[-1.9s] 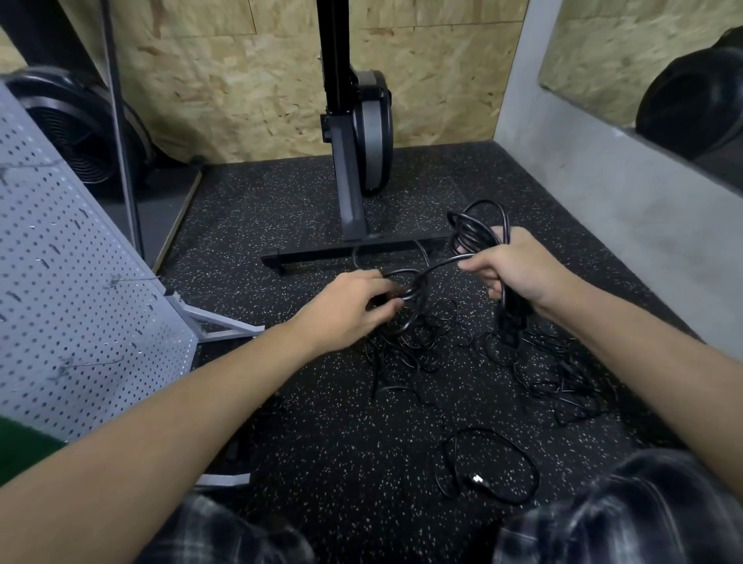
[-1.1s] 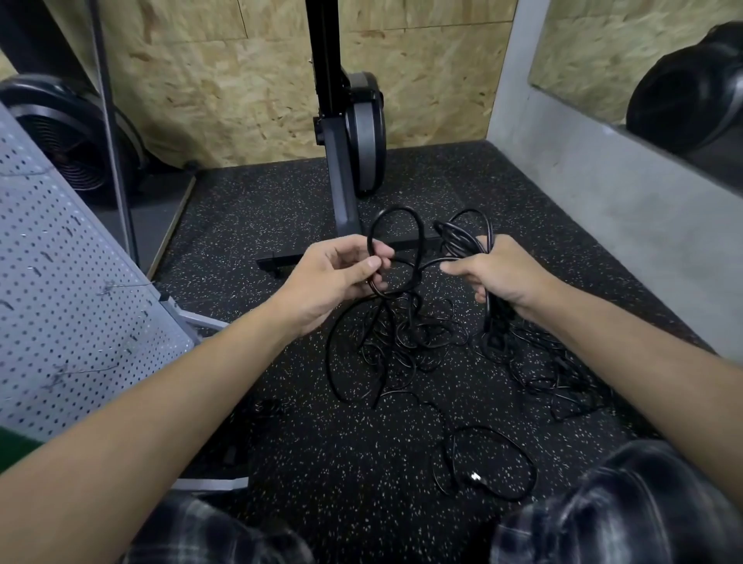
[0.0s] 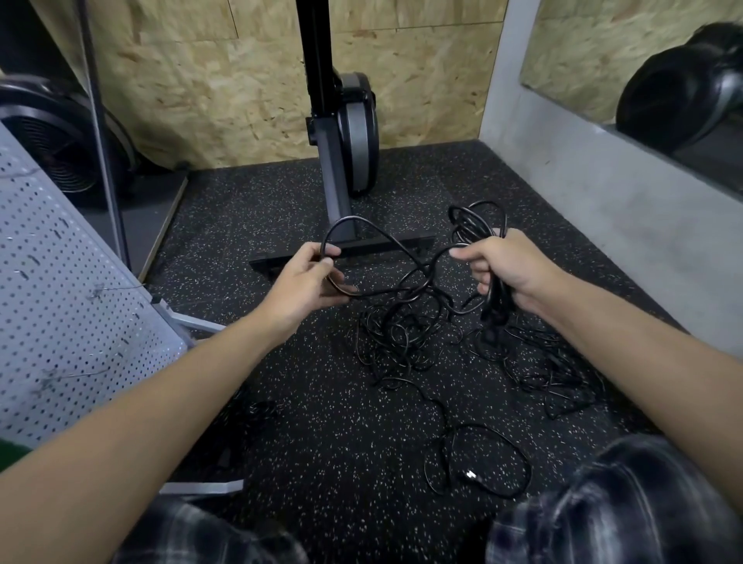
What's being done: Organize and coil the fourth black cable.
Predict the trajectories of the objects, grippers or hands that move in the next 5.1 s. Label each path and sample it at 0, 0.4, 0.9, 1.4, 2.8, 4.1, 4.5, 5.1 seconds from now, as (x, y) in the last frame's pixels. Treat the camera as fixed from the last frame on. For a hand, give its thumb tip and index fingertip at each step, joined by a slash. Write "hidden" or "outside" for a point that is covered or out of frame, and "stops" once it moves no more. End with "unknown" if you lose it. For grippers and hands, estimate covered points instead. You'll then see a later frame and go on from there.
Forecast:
thick black power cable: (474, 233) (467, 237) (457, 244) (456, 249) (441, 249) (408, 175) (419, 225) (427, 237)
left hand: (328, 261)/(339, 258) (354, 255)/(377, 303) (382, 318)/(392, 293) (383, 298)/(384, 281) (397, 330)/(396, 324) (344, 208)/(345, 152) (345, 282)/(356, 240) (344, 264)/(349, 269)
right hand: (449, 260)/(480, 257) (442, 265)/(479, 262) (442, 272)/(457, 266) (441, 273)/(460, 273) (415, 267)/(418, 270) (378, 201)/(390, 207) (392, 262)/(395, 251) (410, 267)/(411, 260)

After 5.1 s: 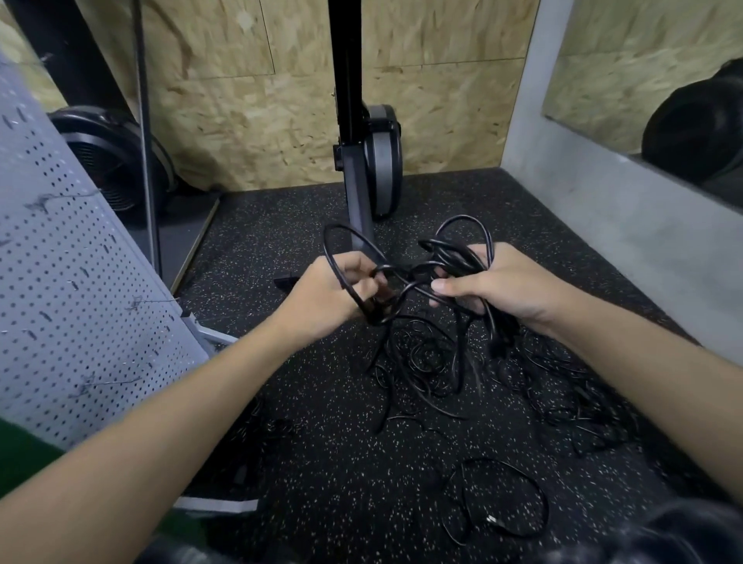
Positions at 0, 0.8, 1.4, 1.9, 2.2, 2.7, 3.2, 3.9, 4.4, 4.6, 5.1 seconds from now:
thick black power cable: (455, 262) (456, 276) (475, 263) (465, 270) (463, 266) (471, 262) (480, 254) (483, 256) (474, 277) stops
left hand: (373, 284)/(377, 290) (395, 316)/(405, 300) (387, 331)/(397, 321) (393, 310)/(403, 321) (399, 299)/(408, 304) (412, 336)/(431, 315) (420, 342)/(425, 322) (395, 350)/(405, 350) (399, 331)/(399, 331) (400, 319)/(398, 321) (365, 315)/(396, 303)
right hand: (438, 290)/(439, 283) (429, 290)/(430, 292) (449, 280)/(445, 279) (439, 288)/(444, 281) (438, 288)/(440, 281) (441, 282)/(445, 271) (450, 271)/(450, 261) (455, 272)/(456, 263) (456, 299)/(452, 290) (447, 310)/(452, 302) (455, 305)/(453, 300)

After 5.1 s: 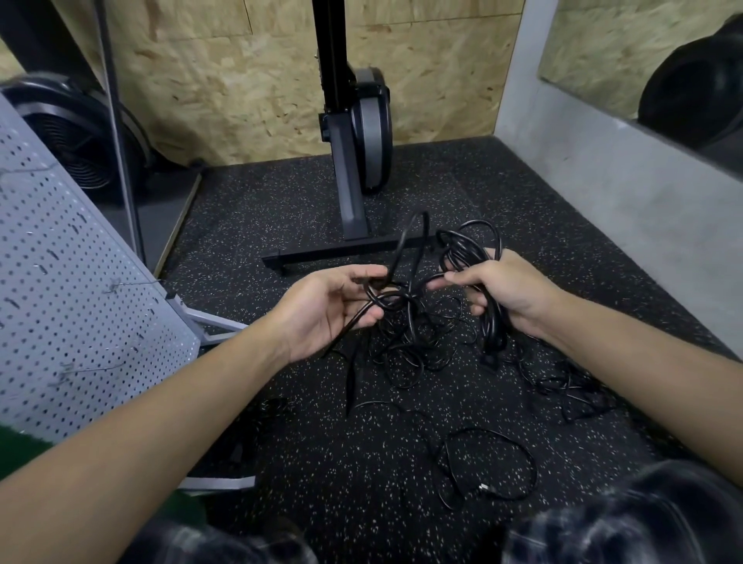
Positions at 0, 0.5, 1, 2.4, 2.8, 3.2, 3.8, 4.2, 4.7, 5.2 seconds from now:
thick black power cable: (467, 256) (462, 254) (461, 260) (433, 293) (428, 297) (418, 302) (409, 312) (413, 310) (411, 324) (390, 320)
left hand: (355, 293)/(387, 279) (368, 299)/(383, 297) (381, 307)/(364, 288) (360, 276)/(359, 277) (353, 278)/(375, 292) (399, 307)/(407, 284) (421, 343)/(426, 298) (403, 324)/(405, 306) (405, 339)/(393, 328) (385, 330)/(387, 321)
right hand: (449, 280)/(446, 275) (447, 278)/(448, 270) (437, 282)/(440, 282) (450, 306)/(462, 307) (408, 326)/(432, 294) (426, 315)/(433, 295) (440, 310)/(430, 291) (430, 339)/(428, 300) (412, 353)/(399, 300) (406, 323)/(424, 314)

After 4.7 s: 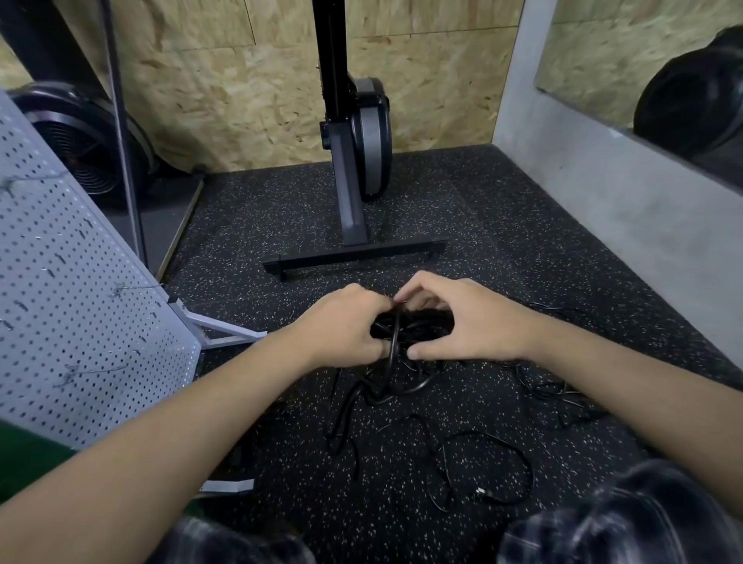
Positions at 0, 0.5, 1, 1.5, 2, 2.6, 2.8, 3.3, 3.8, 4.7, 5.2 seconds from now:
thick black power cable: (406, 327) (387, 323) (377, 310) (379, 290) (377, 264) (347, 217) (356, 216) (367, 220) (360, 245) (350, 237) (350, 221)
left hand: (401, 342)/(390, 331) (382, 333)/(383, 325) (367, 318)/(365, 314) (371, 302)/(375, 295) (373, 280)/(373, 279) (343, 240)/(343, 238) (357, 239)/(356, 236) (364, 241)/(362, 242) (352, 259)/(345, 265) (341, 248)/(334, 254) (349, 252)/(349, 254)
right hand: (408, 355)/(395, 304) (402, 326)/(419, 318) (438, 323)/(433, 312) (433, 324)/(412, 282) (414, 313)/(405, 285) (421, 311)/(407, 309) (407, 302)/(405, 300) (410, 298)/(412, 312) (434, 320)/(428, 327) (469, 293)/(457, 298) (449, 255)/(445, 272)

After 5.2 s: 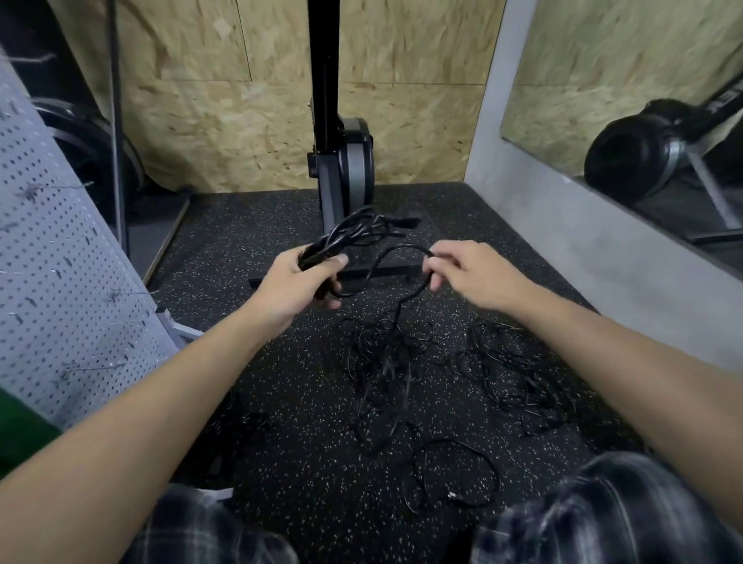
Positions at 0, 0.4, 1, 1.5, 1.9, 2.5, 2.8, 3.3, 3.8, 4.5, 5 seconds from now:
thick black power cable: (346, 236) (377, 247) (360, 248) (384, 300) (397, 263) (432, 256) (419, 269) (446, 256) (433, 269) (400, 316) (401, 294)
left hand: (344, 261)/(343, 263) (384, 268)/(392, 268) (358, 270)/(352, 280) (375, 312)/(375, 301) (368, 286)/(370, 267) (375, 269)/(395, 286) (405, 298)/(418, 313) (381, 355)/(375, 369) (383, 319)/(370, 321) (391, 285)/(367, 288) (378, 278)/(366, 284)
right hand: (426, 267)/(422, 281) (395, 237)/(388, 250) (408, 275)/(416, 266) (395, 329)/(399, 309) (395, 285)/(400, 293) (403, 260)/(409, 279) (383, 289)/(394, 287) (421, 268)/(423, 274) (399, 290)/(415, 288) (392, 341)/(393, 328) (392, 307)/(407, 319)

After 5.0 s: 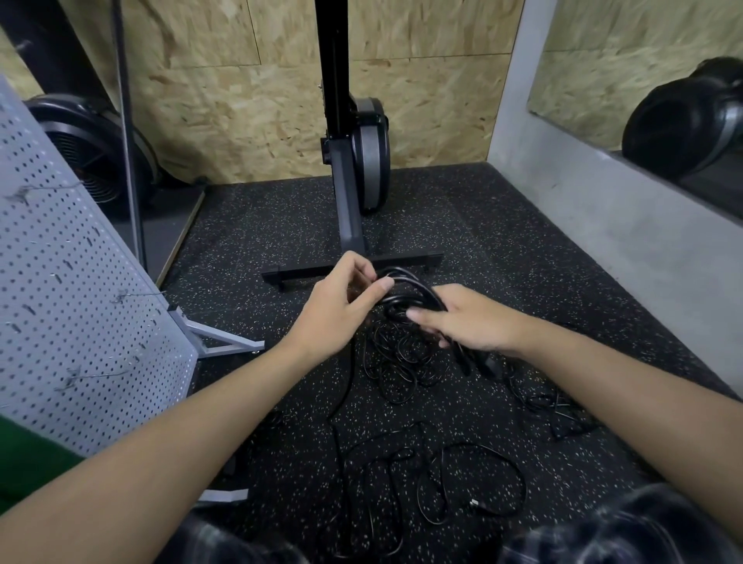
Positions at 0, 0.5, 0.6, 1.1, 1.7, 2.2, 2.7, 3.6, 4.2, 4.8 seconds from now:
thick black power cable: (416, 299) (475, 272) (461, 274) (449, 272) (453, 284) (420, 326) (445, 310) (434, 297) (453, 278) (494, 257)
left hand: (389, 281)/(375, 287) (381, 308)/(384, 331) (411, 317)/(411, 341) (429, 346)/(416, 374) (405, 332)/(395, 340) (425, 324)/(392, 310) (386, 320)/(360, 342) (420, 354)/(427, 371) (400, 376)/(411, 361) (342, 372)/(376, 373)
right hand: (406, 313)/(423, 327) (450, 267)/(449, 277) (433, 273)/(436, 287) (421, 288)/(419, 286) (417, 305)/(432, 288) (398, 368)/(418, 319) (430, 325)/(438, 331) (409, 308)/(412, 312) (426, 288)/(434, 295) (465, 267)/(476, 266)

